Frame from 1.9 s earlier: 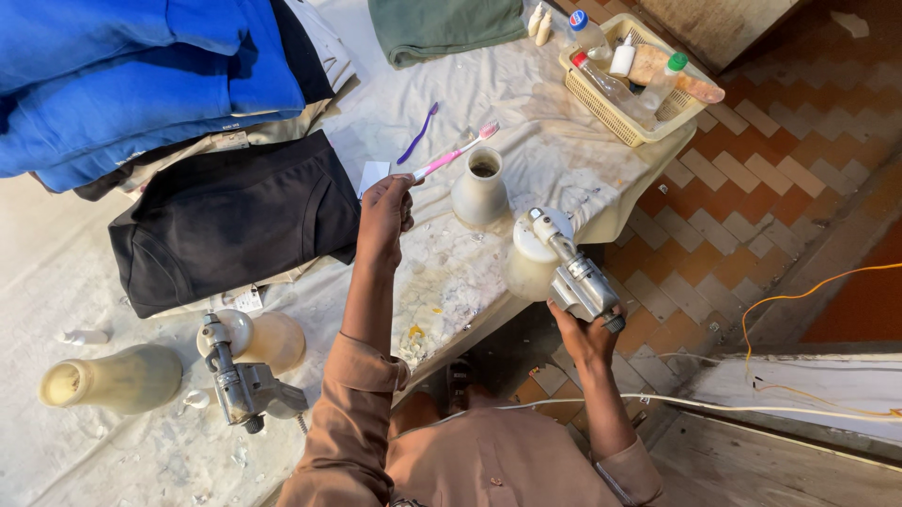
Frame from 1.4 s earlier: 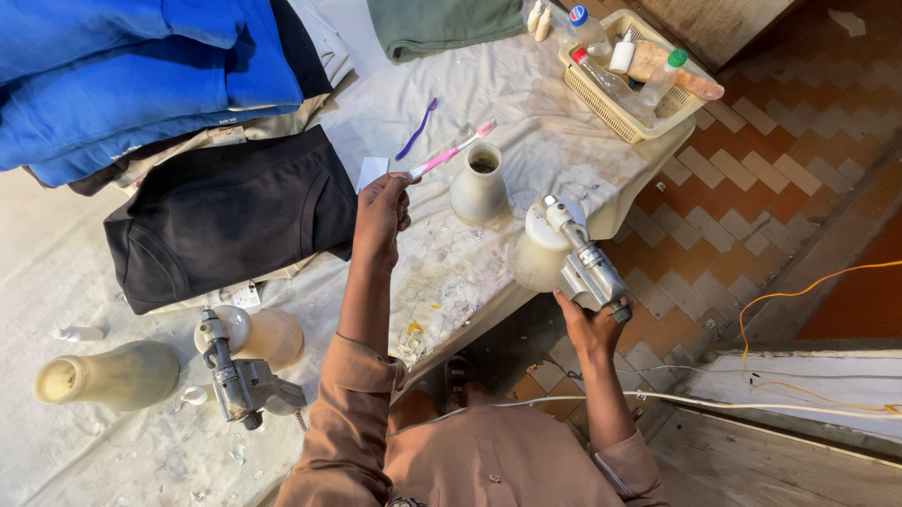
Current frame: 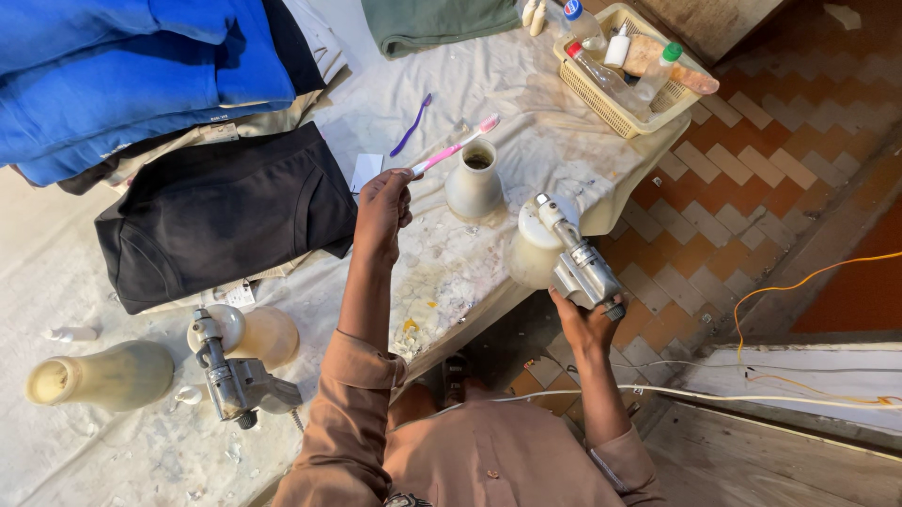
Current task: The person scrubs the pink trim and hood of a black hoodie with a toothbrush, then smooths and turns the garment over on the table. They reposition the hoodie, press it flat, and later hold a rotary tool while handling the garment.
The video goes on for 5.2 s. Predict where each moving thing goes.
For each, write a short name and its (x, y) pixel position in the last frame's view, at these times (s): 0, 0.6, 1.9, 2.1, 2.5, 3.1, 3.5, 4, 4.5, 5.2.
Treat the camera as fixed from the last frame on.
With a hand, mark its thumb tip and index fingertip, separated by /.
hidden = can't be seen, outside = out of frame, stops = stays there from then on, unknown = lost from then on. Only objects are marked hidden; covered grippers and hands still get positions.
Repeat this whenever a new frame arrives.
pink and white toothbrush: (451, 151) (442, 151) (387, 196) (344, 245) (145, 455) (201, 395) (213, 408) stops
metal spray gun with plastic tank: (567, 253) (575, 234) (546, 116) (539, 116) hidden hidden hidden hidden hidden hidden
left hand: (407, 174)/(418, 179) (398, 178)/(412, 181) (383, 254)/(384, 289) (323, 309)/(343, 346) outside/(126, 485) outside outside outside outside outside
right hand: (553, 286)/(572, 280) (566, 269)/(593, 260) (536, 153)/(575, 128) (565, 196)/(591, 188) outside/(113, 495) (181, 449)/(183, 441) outside outside outside outside

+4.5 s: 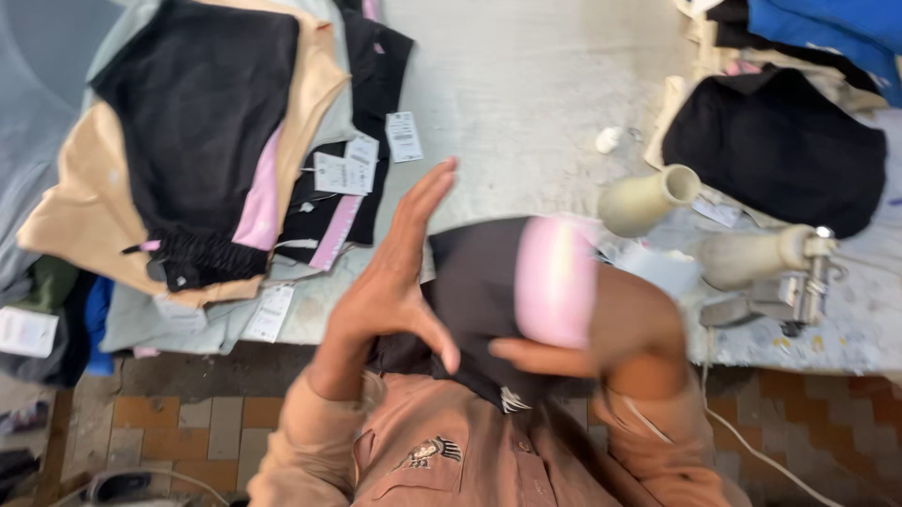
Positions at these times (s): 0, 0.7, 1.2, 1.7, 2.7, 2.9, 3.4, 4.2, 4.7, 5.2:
black MIAMI hoodie with pink trim: (500, 303) (438, 293) (327, 354) (445, 224) (463, 222) (472, 237) (468, 264) (459, 234) (447, 251) (444, 243)
left hand: (467, 352)/(468, 221) (341, 358)/(329, 309) (214, 421)/(112, 345) unknown
right hand: (525, 347)/(526, 302) (572, 356)/(587, 326) (586, 391)/(560, 364) (666, 163)/(694, 138) (624, 306)/(621, 291) (601, 325)/(590, 316) (577, 364)/(596, 354) (535, 157)/(549, 155) (600, 115)/(639, 110) (582, 169)/(625, 156)

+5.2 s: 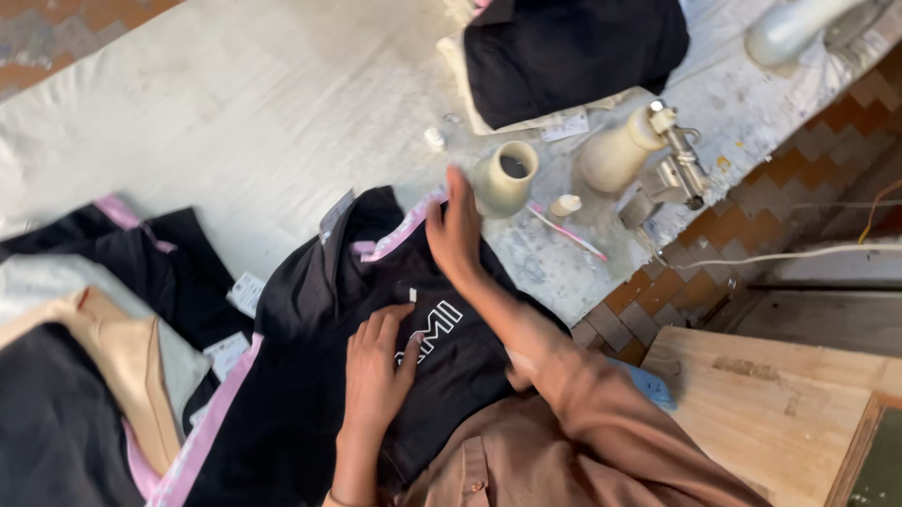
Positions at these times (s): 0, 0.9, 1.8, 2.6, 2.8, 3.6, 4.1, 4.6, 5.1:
pink and white toothbrush: (568, 234) (568, 234) (568, 234) (628, 229) (707, 194) (674, 163) stops
metal spray gun with plastic tank: (645, 162) (703, 147) (724, 102) stops
black MIAMI hoodie with pink trim: (381, 359) (404, 337) (404, 337) (404, 337) (404, 337) (404, 337) (404, 337) (404, 337) (419, 329)
open cream plastic flask: (505, 177) (535, 149) (653, 126) stops
small cream squeeze bottle: (565, 206) (565, 206) (565, 206) (579, 197) (624, 199) (652, 187) stops
small white dropper bottle: (435, 139) (435, 139) (435, 139) (435, 139) (435, 139) (435, 139) (573, 174) (620, 176) (619, 173)
left hand: (422, 337)/(410, 306) (564, 155)/(528, 129) (681, 138)/(648, 100) (594, 205)/(588, 187) (631, 209)/(628, 188) (481, 144)/(436, 130) (596, 181)/(576, 155) (635, 192)/(608, 163) (397, 328)/(360, 328)
right hand: (436, 199)/(460, 164) (690, 163)/(723, 152) (710, 124)/(741, 111) (655, 235)/(657, 229) (712, 213)/(719, 210) (713, 188)/(721, 178) (722, 195)/(725, 188) (712, 211)/(712, 206) (517, 232)/(514, 212)

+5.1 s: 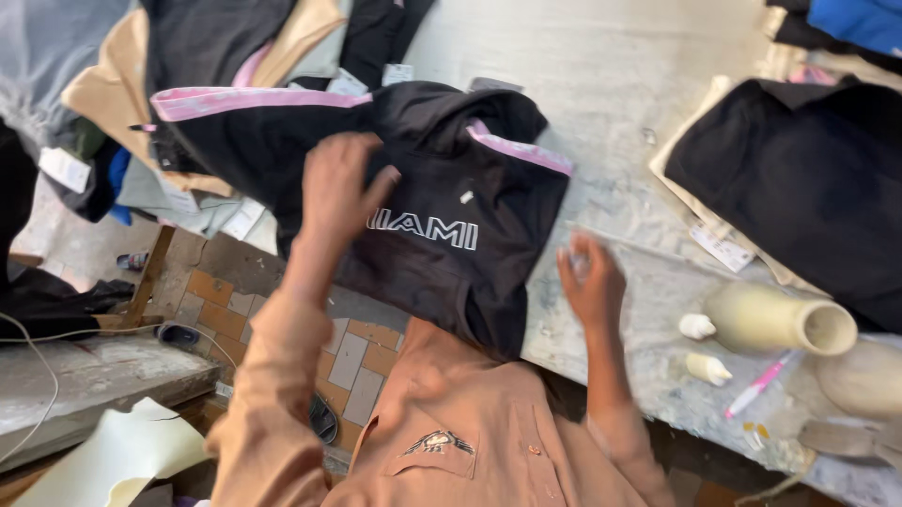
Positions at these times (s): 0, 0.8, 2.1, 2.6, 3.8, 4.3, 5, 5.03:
black MIAMI hoodie with pink trim: (423, 218) (478, 140) (484, 227) (494, 223) (467, 221) (471, 233) (466, 224) (464, 225)
right hand: (558, 253)/(575, 240) (657, 104)/(692, 95) (504, 372)/(515, 381) (504, 229)/(526, 212) (535, 255)/(550, 246) (624, 264)/(587, 257) (501, 232)/(486, 191) (501, 241)/(491, 199)

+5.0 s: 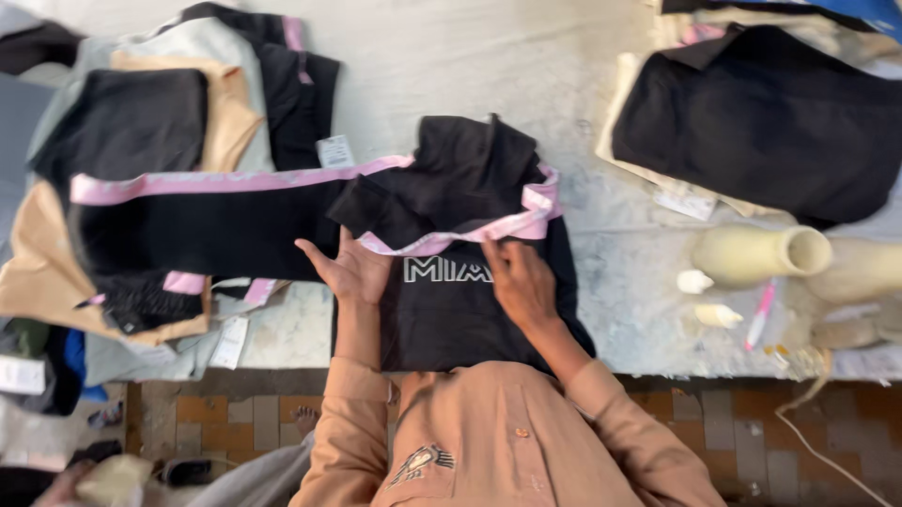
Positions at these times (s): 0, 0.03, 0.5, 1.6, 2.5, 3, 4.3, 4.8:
black MIAMI hoodie with pink trim: (458, 261) (455, 262) (448, 258) (433, 258) (464, 259) (464, 255) (467, 259) (482, 266)
left hand: (311, 235)/(357, 199) (319, 234)/(351, 203) (389, 297)/(379, 263) (422, 315)/(435, 284) (382, 175)/(367, 163) (451, 140)/(442, 139) (436, 156)/(435, 117) (526, 228)/(532, 185)
right hand: (501, 261)/(477, 231) (504, 269)/(483, 236) (523, 299)/(508, 290) (501, 360)/(512, 276) (842, 101)/(896, 68) (512, 160)/(531, 163) (556, 135)/(567, 147) (564, 214)/(586, 178)

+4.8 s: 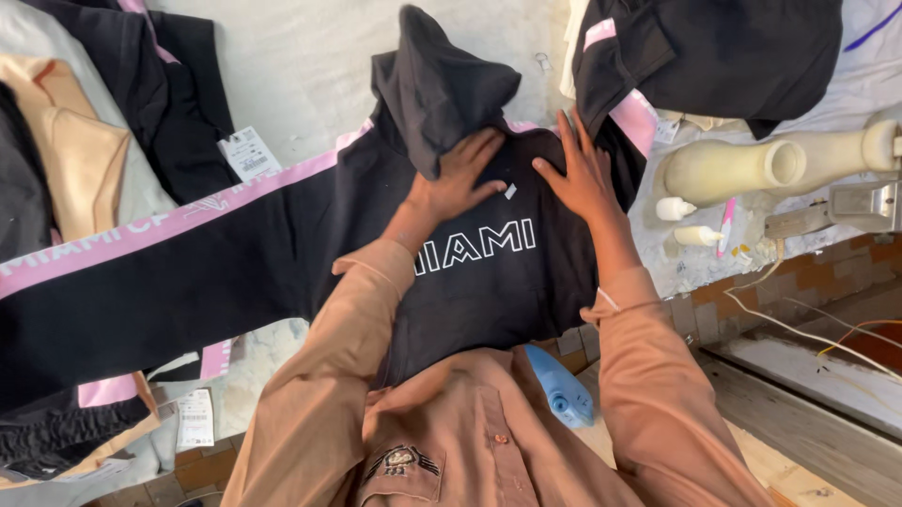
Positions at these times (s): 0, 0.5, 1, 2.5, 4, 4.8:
black MIAMI hoodie with pink trim: (465, 239) (468, 233) (474, 233) (501, 241) (496, 156) (479, 224)
left hand: (506, 189)/(502, 138) (462, 131)/(439, 97) (477, 146)/(441, 138) (466, 321)/(485, 283) (375, 21)/outside (413, 391)/(394, 406)
right hand: (539, 162)/(558, 118) (582, 243)/(631, 224) (608, 217)/(610, 199) (484, 231)/(496, 200) outside (621, 298)/(621, 299)

